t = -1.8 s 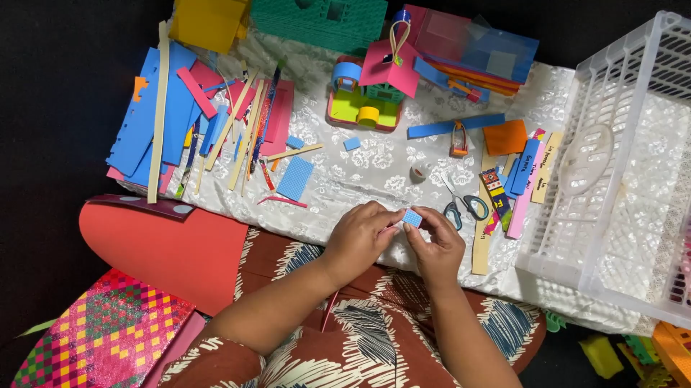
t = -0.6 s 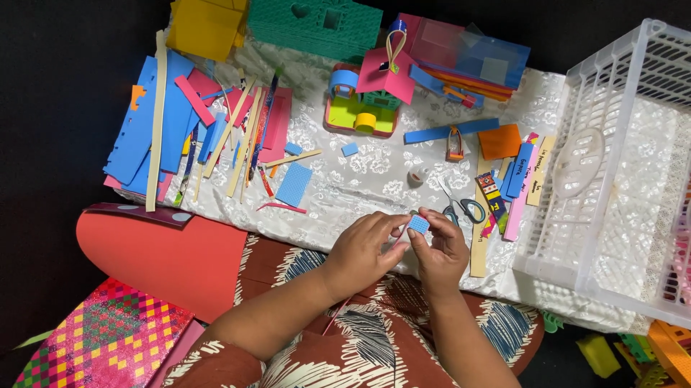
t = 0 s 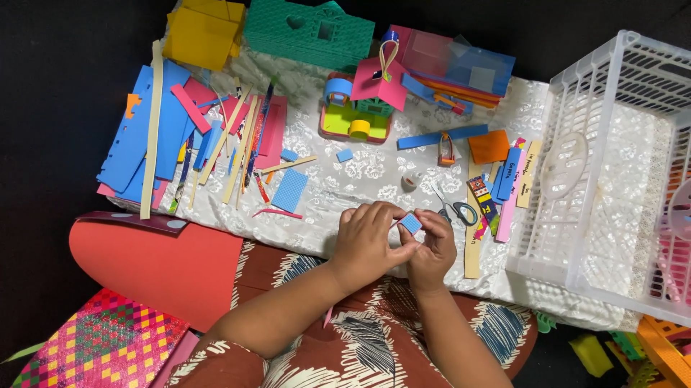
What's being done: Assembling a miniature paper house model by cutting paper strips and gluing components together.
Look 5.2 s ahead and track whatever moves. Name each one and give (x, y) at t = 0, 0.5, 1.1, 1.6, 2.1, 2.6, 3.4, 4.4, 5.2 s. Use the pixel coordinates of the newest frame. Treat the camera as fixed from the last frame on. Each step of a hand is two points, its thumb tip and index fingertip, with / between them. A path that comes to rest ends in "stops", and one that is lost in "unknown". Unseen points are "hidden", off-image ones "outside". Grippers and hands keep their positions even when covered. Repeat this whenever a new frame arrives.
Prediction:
small blue and pink paper house component: (410, 223) (406, 224) (405, 226) (384, 214) (328, 180) (345, 200) (363, 217) (346, 221) (332, 222)
long pink paper strip with checkered back: (329, 314) (315, 241) (387, 223) (369, 221) (412, 187) (446, 186) (466, 179) (414, 170) (382, 164)
black-handled scissors: (453, 208) (453, 208) (453, 208) (451, 214) (449, 218) (453, 228) (391, 257) (367, 250) (354, 248)
left hand: (416, 240)/(403, 214) (404, 234)/(404, 210) (399, 242)/(400, 214) (385, 228)/(385, 187) (327, 188)/(327, 170) (336, 207)/(342, 205) (366, 228)/(362, 203) (352, 235)/(346, 211) (336, 233)/(331, 211)
right hand: (396, 226)/(421, 220) (409, 239)/(423, 217) (407, 236)/(412, 217) (452, 217)/(458, 202) (446, 232)/(462, 208) (458, 243)/(464, 224) (387, 269)/(380, 236) (366, 259)/(364, 231) (354, 257)/(351, 230)

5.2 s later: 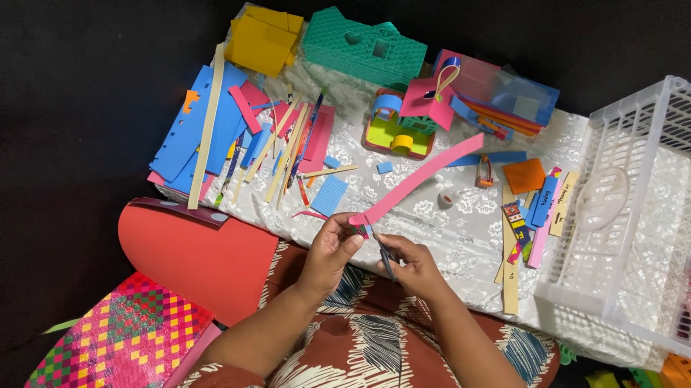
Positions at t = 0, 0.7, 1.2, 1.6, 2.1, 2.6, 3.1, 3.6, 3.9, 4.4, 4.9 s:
small blue and pink paper house component: (361, 226) (356, 225) (361, 227) (338, 225) (292, 207) (336, 202) (259, 154) (378, 208) (393, 213) (387, 215) (391, 219)
long pink paper strip with checkered back: (421, 175) (418, 184) (429, 184) (387, 174) (345, 160) (346, 152) (266, 104) (268, 131) stops
black-handled scissors: (383, 253) (383, 253) (379, 251) (360, 245) (336, 225) (435, 246) (469, 242) (473, 241) (468, 243) (461, 245) (422, 263)
left hand: (364, 238)/(360, 215) (355, 232)/(357, 213) (363, 236)/(361, 216) (341, 234)/(340, 215) (296, 211)/(291, 193) (341, 213)/(332, 194) (265, 165)/(249, 148) (367, 213)/(378, 200) (378, 211)/(386, 204) (372, 210)/(381, 208) (379, 215)/(380, 213)
right hand: (377, 263)/(376, 236) (388, 262)/(369, 239) (375, 260)/(373, 234) (352, 255)/(354, 228) (336, 233)/(330, 217) (420, 249)/(433, 222) (456, 245)/(467, 224) (466, 247)/(472, 226) (459, 248)/(466, 226) (449, 251)/(456, 229) (416, 272)/(412, 249)

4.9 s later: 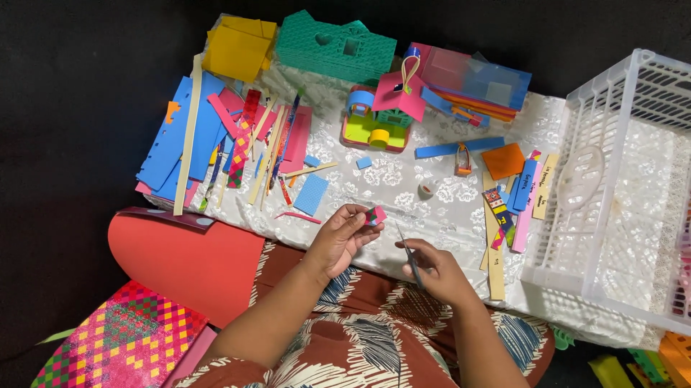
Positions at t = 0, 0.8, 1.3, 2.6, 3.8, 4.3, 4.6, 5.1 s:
small blue and pink paper house component: (375, 217) (379, 222) (378, 223) (377, 227) (382, 230) stops
left hand: (362, 213)/(364, 211) (368, 220)/(370, 217) (368, 220)/(371, 215) (364, 220)/(370, 220) (385, 243)/(375, 219) stops

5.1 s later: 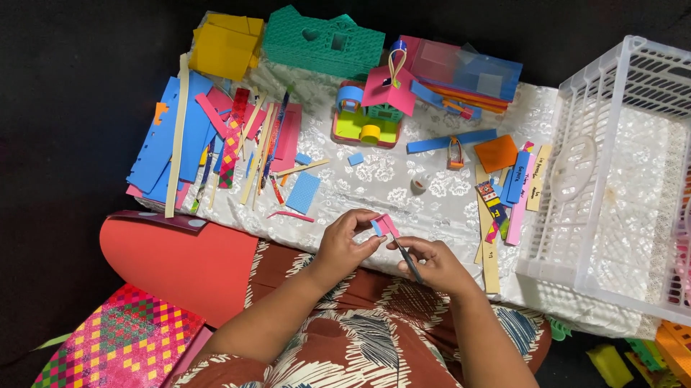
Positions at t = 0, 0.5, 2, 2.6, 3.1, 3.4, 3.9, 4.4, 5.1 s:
small blue and pink paper house component: (381, 225) (379, 221) (384, 231) (378, 224) (375, 219) (379, 207) (381, 212) (383, 215) (377, 227)
black-handled scissors: (404, 253) (407, 251) (411, 252) (442, 227) (446, 227) (447, 229) (447, 227) (448, 227) (417, 269)
short narrow pink paper offcut: hidden (396, 227) (384, 205) (379, 191) stops
left hand: (382, 239)/(375, 216) (381, 237)/(377, 216) (387, 245)/(385, 228) (375, 232)/(380, 208) (374, 225)/(370, 209) (380, 220)/(375, 198) (377, 218)/(385, 207) (368, 214)/(393, 214) (376, 237)/(374, 221)
right hand: (399, 267)/(393, 246) (397, 269)/(394, 243) (403, 266)/(401, 240) (432, 234)/(442, 223) (436, 234)/(446, 220) (437, 233)/(446, 220) (437, 233)/(446, 220) (439, 233)/(447, 219) (404, 278)/(400, 257)

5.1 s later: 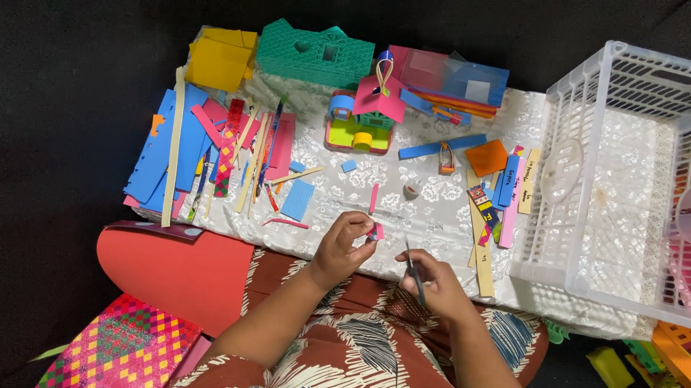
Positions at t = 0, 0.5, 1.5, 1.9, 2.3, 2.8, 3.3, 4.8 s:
small blue and pink paper house component: (374, 232) (375, 235) (373, 241) (374, 239) (377, 240) (376, 240) (377, 238) (385, 188)
black-handled scissors: (415, 273) (394, 270) (397, 270) (399, 269) (402, 269) (402, 271) (407, 258) (457, 221)
left hand: (373, 242)/(370, 226) (373, 239)/(371, 234) (376, 241)/(370, 236) (377, 248)/(367, 231) (379, 250)/(370, 231) (379, 250)/(369, 230) (381, 248)/(370, 229) (370, 181)/(376, 170)
right hand: (401, 282)/(397, 262) (385, 280)/(382, 262) (385, 285)/(385, 261) (388, 283)/(388, 260) (391, 282)/(388, 260) (389, 283)/(389, 259) (394, 272)/(394, 249) (452, 233)/(462, 218)

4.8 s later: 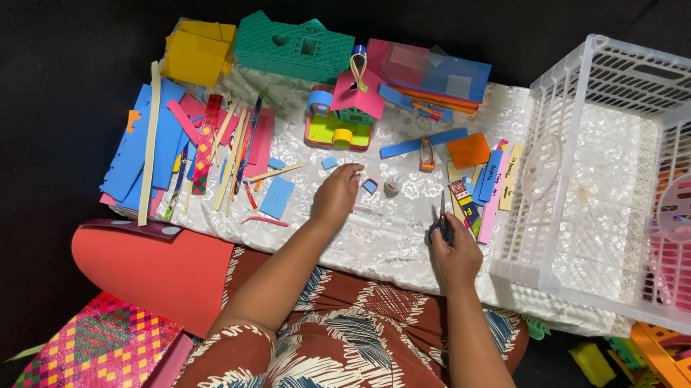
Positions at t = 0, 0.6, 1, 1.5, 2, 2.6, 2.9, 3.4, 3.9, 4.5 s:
small blue and pink paper house component: (370, 186) (371, 188) (374, 189) (374, 190) (375, 191) (382, 195) (382, 195) (380, 203) (368, 189) (371, 192)
left hand: (355, 180)/(361, 169) (377, 193)/(362, 184) (376, 198)/(365, 183) (374, 199)/(366, 186) (373, 202)/(367, 183) (373, 206)/(366, 186) (376, 207)/(376, 179) (377, 210)/(375, 197) (375, 202)/(358, 188) (369, 201)/(368, 178)

